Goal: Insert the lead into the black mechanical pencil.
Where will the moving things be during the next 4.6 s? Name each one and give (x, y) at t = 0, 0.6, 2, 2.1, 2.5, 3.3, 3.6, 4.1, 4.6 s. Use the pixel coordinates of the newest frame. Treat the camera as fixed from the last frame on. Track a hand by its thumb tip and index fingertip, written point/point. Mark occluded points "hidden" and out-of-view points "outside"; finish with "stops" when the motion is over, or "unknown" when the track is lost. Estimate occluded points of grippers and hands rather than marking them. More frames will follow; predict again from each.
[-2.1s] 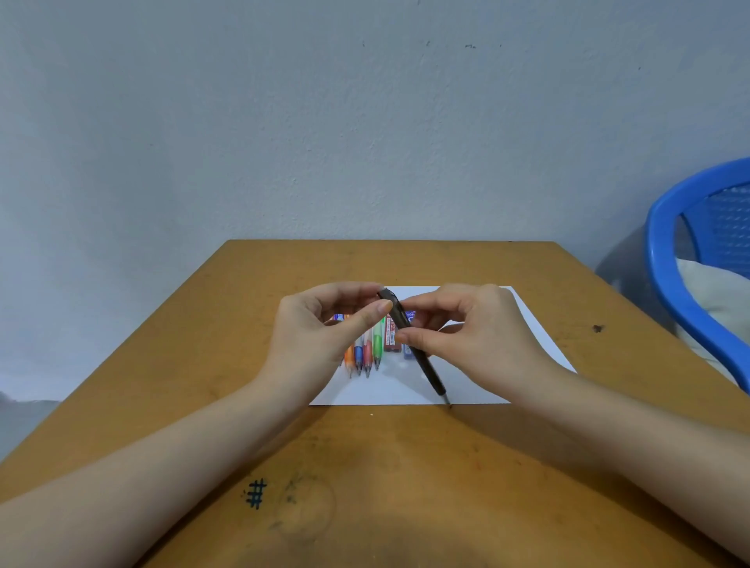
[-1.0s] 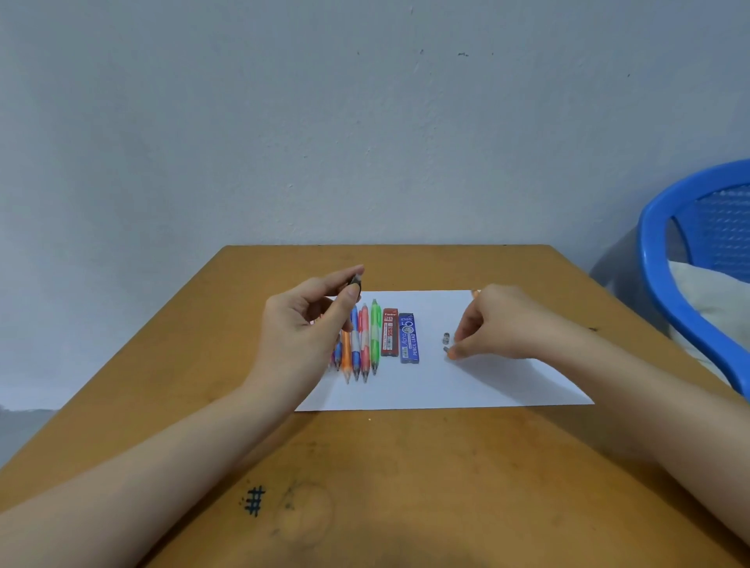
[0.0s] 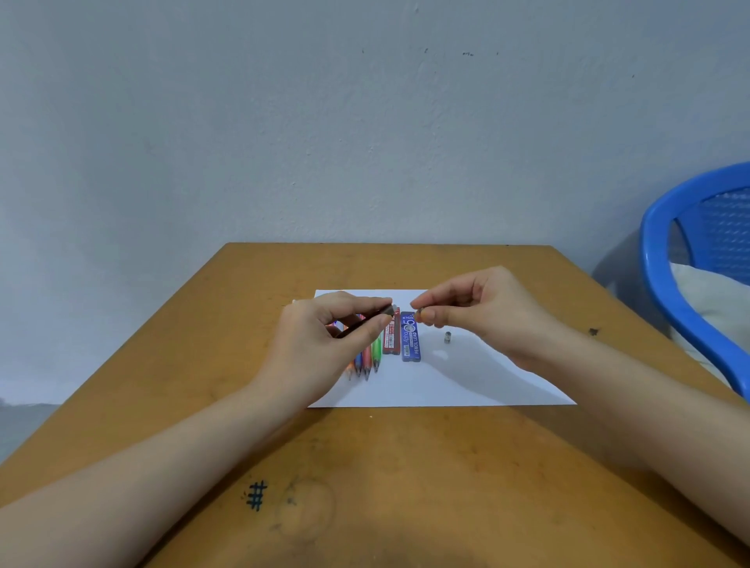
black mechanical pencil: (354, 326) (353, 334) (358, 337) (356, 335) (355, 332) (363, 332) (363, 333) (365, 333) (413, 311)
small gray pencil eraser: (417, 310) (406, 314) (408, 323) (407, 321) (405, 317) (414, 304) hidden hidden hidden
small gray pencil cap: (446, 337) (446, 337) (446, 337) (446, 337) (442, 335) (422, 298) (415, 306) (416, 305) (455, 256)
left hand: (385, 319)/(398, 303) (392, 325)/(403, 305) (395, 336)/(398, 318) (391, 332)/(397, 314) (388, 326)/(396, 308) (387, 323)/(400, 299) (391, 325)/(403, 301) (395, 327)/(398, 309) (384, 313)/(402, 330)
right hand: (419, 318)/(413, 307) (411, 326)/(406, 310) (439, 311)/(429, 296) (440, 320)/(431, 308) (443, 335)/(439, 334) (423, 308)/(416, 293) (417, 312)/(412, 300) (414, 305)/(410, 307) (446, 262)/(437, 258)

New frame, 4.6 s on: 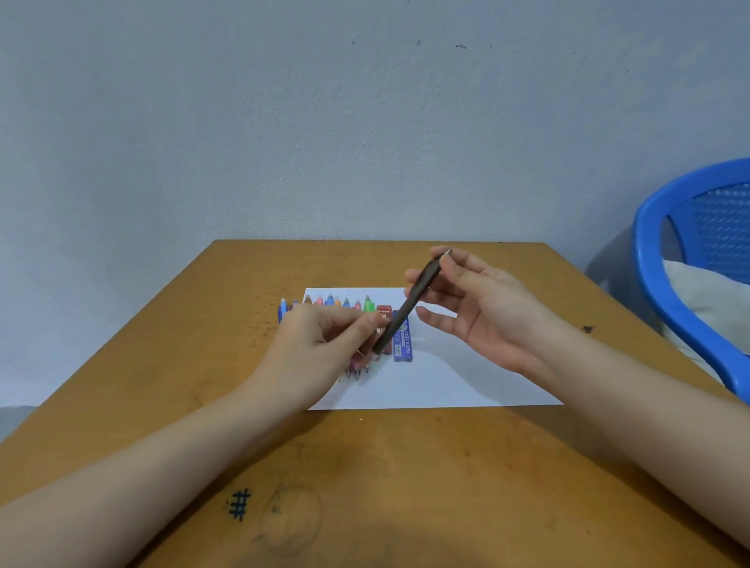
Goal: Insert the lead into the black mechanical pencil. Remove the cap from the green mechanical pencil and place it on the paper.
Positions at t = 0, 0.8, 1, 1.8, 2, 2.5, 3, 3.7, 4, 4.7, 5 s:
black mechanical pencil: (404, 310) (464, 332) (468, 336) (470, 336) (470, 337) (449, 315) (449, 270) (493, 312) (488, 316) (488, 334) (488, 334)
small gray pencil cap: (446, 253) (493, 266) (498, 268) (499, 267) (497, 268) (486, 251) (459, 196) (471, 279) (464, 287) hidden hidden
left hand: (374, 312)/(393, 329) (406, 337)/(459, 411) (409, 334)/(463, 413) (411, 328)/(468, 413) (413, 324)/(468, 412) (416, 353)/(439, 397) (390, 330)/(408, 349) (357, 329)/(345, 290) stops
right hand: (438, 260)/(429, 255) (484, 258)/(497, 286) (487, 265)/(505, 290) (488, 268)/(507, 290) (487, 267)/(506, 290) (477, 246)/(461, 256) (438, 246)/(414, 245) (465, 298)/(475, 286) (467, 303)/(480, 296) (450, 277)/(439, 268) (371, 308)/(373, 278)

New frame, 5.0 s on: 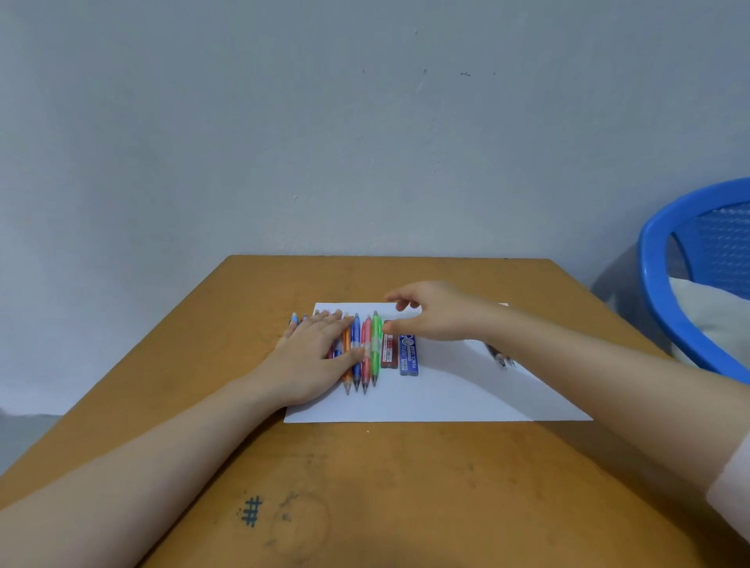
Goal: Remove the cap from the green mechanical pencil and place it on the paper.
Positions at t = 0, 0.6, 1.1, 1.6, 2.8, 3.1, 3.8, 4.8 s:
green mechanical pencil: (376, 348) (373, 344) (384, 314) (397, 304) (386, 309) (376, 302) (375, 302) (379, 310)
translucent greenish pencil cap: (376, 314) (365, 304) (394, 269) (439, 255) (448, 298) (458, 291) (433, 351) (437, 350)
left hand: (364, 344)/(354, 307) (347, 328)/(346, 308) (351, 316)/(354, 288) (382, 337)/(384, 300) (354, 318)/(363, 300) (345, 311)/(353, 294) stops
right hand: (379, 324)/(380, 295) (368, 347)/(360, 293) (381, 290)/(374, 276) (411, 273)/(416, 263) (447, 286)/(442, 300) (455, 281)/(452, 293) (427, 351)/(428, 349) (439, 300)/(436, 305)

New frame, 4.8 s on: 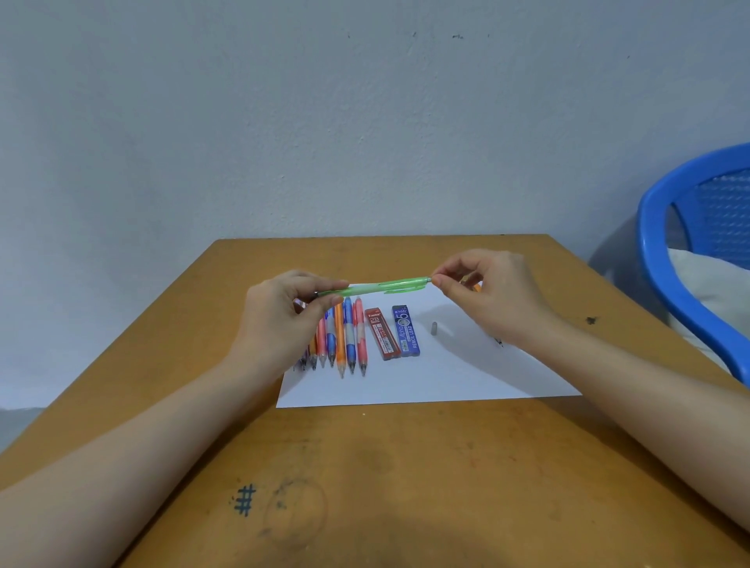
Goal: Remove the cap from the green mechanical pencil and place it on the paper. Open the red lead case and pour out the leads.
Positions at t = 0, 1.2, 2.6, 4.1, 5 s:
green mechanical pencil: (371, 288) (359, 283) (442, 285) (458, 360) (461, 364)
small whitish pencil eraser: (431, 280) (437, 338) stops
left hand: (335, 292)/(344, 274) (328, 288)/(334, 271) (394, 325)/(390, 314) (358, 328)/(343, 292) (357, 328)/(341, 290)
right hand: (435, 277)/(431, 282) (438, 328)/(440, 329) (443, 254)/(448, 230) (446, 315)/(440, 305) (382, 337)/(372, 286)

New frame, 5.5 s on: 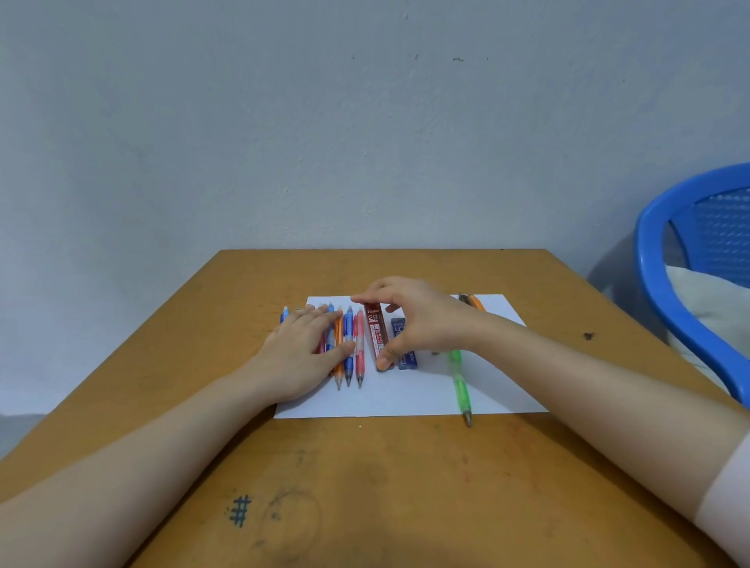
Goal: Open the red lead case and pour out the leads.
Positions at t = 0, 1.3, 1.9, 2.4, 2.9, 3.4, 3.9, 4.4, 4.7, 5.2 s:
red lead case: (377, 335) (363, 299) (371, 292) (405, 275) (384, 301) (387, 298) (389, 296) (392, 292) stops
left hand: (355, 338)/(341, 301) (345, 317)/(354, 290) (359, 318)/(369, 282) (346, 299)/(360, 283) (313, 285)/(361, 303) (319, 287)/(371, 308) (315, 285)/(367, 306) (317, 286)/(367, 307) (317, 286)/(367, 308) (309, 282)/(364, 303)
right hand: (372, 360)/(350, 294) (396, 302)/(387, 274) (382, 310)/(374, 276) (401, 278)/(395, 246) (408, 290)/(383, 256) (409, 288)/(381, 274) (418, 282)/(379, 271) (419, 282)/(380, 271) (422, 282)/(380, 266) (423, 282)/(381, 281)

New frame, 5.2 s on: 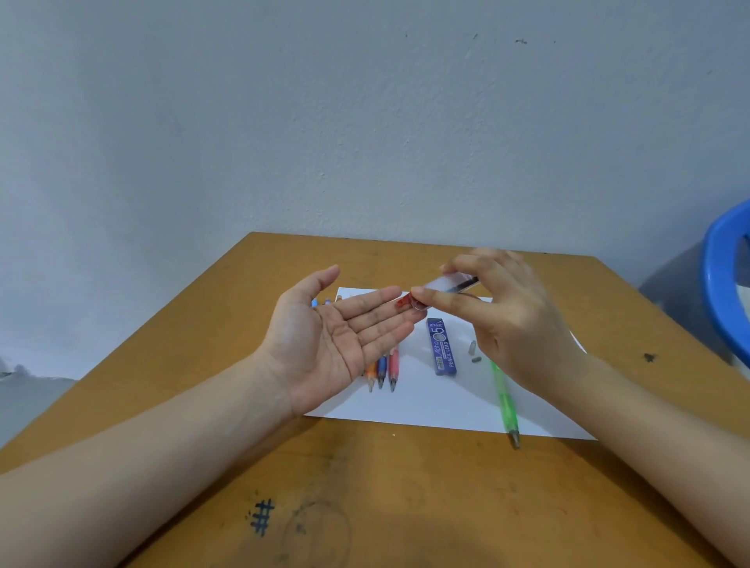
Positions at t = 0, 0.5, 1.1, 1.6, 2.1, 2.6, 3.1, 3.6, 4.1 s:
red lead case: (443, 287) (446, 284) (450, 277) (446, 280) (439, 287) (445, 286) (454, 285) (447, 282) (444, 305)
thin pencil lead: hidden hidden (406, 292) (405, 290) (400, 287) (391, 280) (376, 299) (379, 309) (375, 311)
left hand: (349, 271)/(404, 299) (392, 301)/(407, 312) (392, 296)/(402, 302) (396, 301)/(400, 299) (399, 297)/(395, 289) (365, 268)/(359, 267) (378, 278)/(375, 254) (381, 286)/(385, 266) (379, 286)/(380, 267)
right hand: (472, 281)/(426, 276) (470, 280)/(431, 260) (468, 281)/(436, 256) (460, 284)/(438, 251) (441, 295)/(427, 260) (444, 296)/(432, 256) (444, 295)/(435, 241) (443, 294)/(435, 242) (442, 293)/(438, 260)

